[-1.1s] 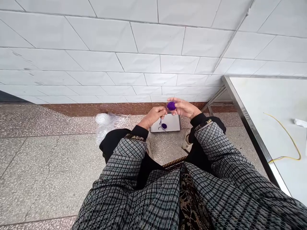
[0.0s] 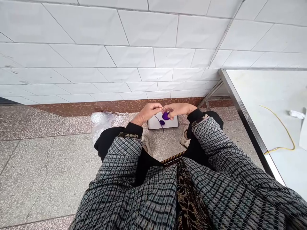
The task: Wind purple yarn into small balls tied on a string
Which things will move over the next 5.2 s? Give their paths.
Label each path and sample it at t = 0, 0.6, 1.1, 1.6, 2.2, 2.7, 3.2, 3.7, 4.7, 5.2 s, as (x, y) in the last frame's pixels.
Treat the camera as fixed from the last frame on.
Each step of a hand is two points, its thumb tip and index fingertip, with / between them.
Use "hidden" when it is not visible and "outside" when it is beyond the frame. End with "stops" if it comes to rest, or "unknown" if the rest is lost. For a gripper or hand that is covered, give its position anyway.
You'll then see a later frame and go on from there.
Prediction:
larger purple yarn ball: (166, 116) (167, 107) (167, 99) (172, 90) (169, 107) (172, 91) (165, 100) (169, 96) (169, 92) (166, 99)
left hand: (163, 109)/(161, 112) (165, 112)/(165, 115) (167, 117)/(167, 120) (163, 112)/(164, 114) (163, 105)/(159, 110) (163, 104)/(162, 107) (163, 106)/(163, 97) (167, 112)/(168, 116) (163, 109)/(163, 113) (159, 108)/(158, 112)
right hand: (169, 118)/(164, 114) (166, 111)/(166, 106) (165, 101)/(169, 97) (170, 90)/(172, 89) (169, 109)/(166, 104) (171, 90)/(172, 88) (164, 99)/(164, 97) (166, 97)/(169, 94) (168, 91)/(170, 89) (164, 101)/(164, 97)

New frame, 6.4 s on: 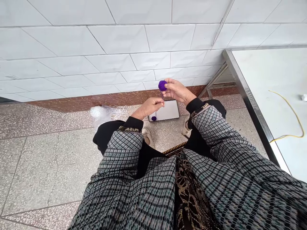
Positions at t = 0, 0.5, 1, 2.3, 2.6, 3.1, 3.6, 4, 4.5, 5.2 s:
larger purple yarn ball: (163, 86) (161, 104) (162, 90) (161, 85) (162, 103) (162, 84) (160, 85) (154, 107) (157, 105) (158, 96)
smaller purple yarn ball: (153, 118) (153, 118) (152, 116) (161, 110) (161, 110) (168, 108) (175, 110) (174, 115) stops
left hand: (163, 104)/(163, 107) (157, 99)/(157, 102) (162, 102)/(162, 105) (159, 100)/(159, 104) (158, 99)/(158, 103) (164, 105)/(163, 109) (155, 101)/(155, 104) (146, 99)/(146, 103) (153, 103)/(152, 106) (154, 98)/(153, 103)
right hand: (160, 86)/(164, 83) (162, 106)/(159, 102) (160, 92)/(160, 88) (159, 87)/(162, 84) (161, 105)/(161, 100) (161, 86)/(162, 81) (156, 87)/(158, 84) (156, 110)/(153, 105) (158, 109)/(156, 104) (156, 98)/(156, 93)

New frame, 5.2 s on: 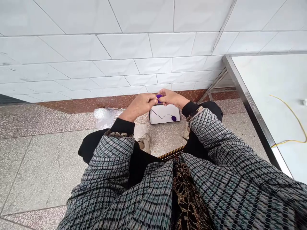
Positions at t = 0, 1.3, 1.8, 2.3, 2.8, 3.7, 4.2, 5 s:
larger purple yarn ball: (159, 98) (159, 108) (161, 96) (158, 92) (159, 108) (160, 86) (158, 95) (161, 85)
smaller purple yarn ball: (174, 118) (166, 120) (167, 114) stops
left hand: (156, 101)/(155, 105) (155, 101)/(154, 105) (161, 108)/(159, 111) (155, 102)/(156, 106) (153, 101)/(155, 105) (156, 105)/(157, 108) (151, 100)/(152, 103) (156, 103)/(157, 106)
right hand: (157, 100)/(158, 96) (161, 110)/(158, 106) (160, 98)/(162, 94) (157, 93)/(158, 89) (160, 112)/(157, 107) (157, 86)/(161, 84) (157, 99)/(157, 93) (158, 86)/(161, 83)

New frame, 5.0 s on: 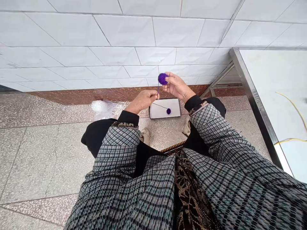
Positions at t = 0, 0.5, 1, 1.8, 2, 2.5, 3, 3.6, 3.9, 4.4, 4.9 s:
larger purple yarn ball: (163, 79) (159, 101) (161, 104) (161, 97) (158, 95) (162, 96) (161, 86) (163, 80) (160, 101) (162, 96) (161, 87)
left hand: (156, 97)/(158, 100) (152, 93)/(153, 96) (155, 96)/(156, 99) (157, 96)/(157, 100) (152, 91)/(153, 95) (158, 96)/(159, 99) (162, 103)/(162, 106) (161, 101)/(161, 105) (153, 93)/(155, 96) (158, 97)/(159, 100) (161, 102)/(162, 105)
right hand: (159, 79)/(163, 76) (161, 105)/(157, 98) (162, 106)/(159, 100) (161, 101)/(159, 95) (159, 99)/(157, 92) (162, 100)/(161, 93) (159, 89)/(163, 81) (161, 81)/(165, 77) (161, 105)/(159, 98) (160, 100)/(161, 92) (158, 89)/(160, 84)

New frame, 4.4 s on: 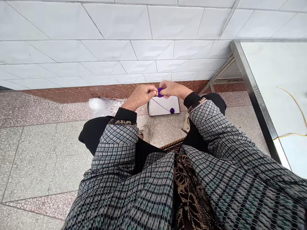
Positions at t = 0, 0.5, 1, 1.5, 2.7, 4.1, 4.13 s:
larger purple yarn ball: (160, 92) (159, 83) (161, 73) (158, 96) (160, 91) (159, 86) (159, 88)
smaller purple yarn ball: (172, 111) (169, 107) (167, 106) (165, 105) (160, 103) stops
left hand: (157, 93)/(157, 97) (160, 99)/(161, 102) (158, 96)/(159, 100) (152, 90)/(153, 93) (159, 96)/(159, 100) stops
right hand: (158, 96)/(159, 88) (156, 85)/(159, 79) (157, 74)/(162, 72) (158, 99)/(157, 92) (158, 96)/(157, 89) (156, 90)/(160, 83) (157, 93)/(160, 86)

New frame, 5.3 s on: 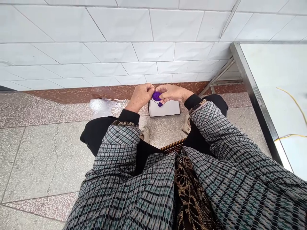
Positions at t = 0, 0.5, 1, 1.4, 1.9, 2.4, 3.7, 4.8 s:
larger purple yarn ball: (156, 96) (161, 88) (160, 81) (159, 95) (161, 100) (163, 109) (169, 113) (165, 121)
smaller purple yarn ball: (160, 104) (160, 104) (160, 104) (162, 110) (161, 112) hidden hidden hidden
left hand: (153, 90)/(154, 93) (160, 97)/(159, 101) (157, 93)/(158, 96) (152, 90)/(153, 94) (154, 91)/(155, 95) (157, 101)/(156, 104) (166, 117)/(166, 119) (161, 114)/(161, 117)
right hand: (159, 100)/(156, 94) (159, 91)/(163, 85) (158, 84)/(162, 79) (160, 98)/(158, 95) (162, 103)/(160, 97) (166, 112)/(161, 108) (168, 115)/(169, 112) (167, 124)/(165, 120)

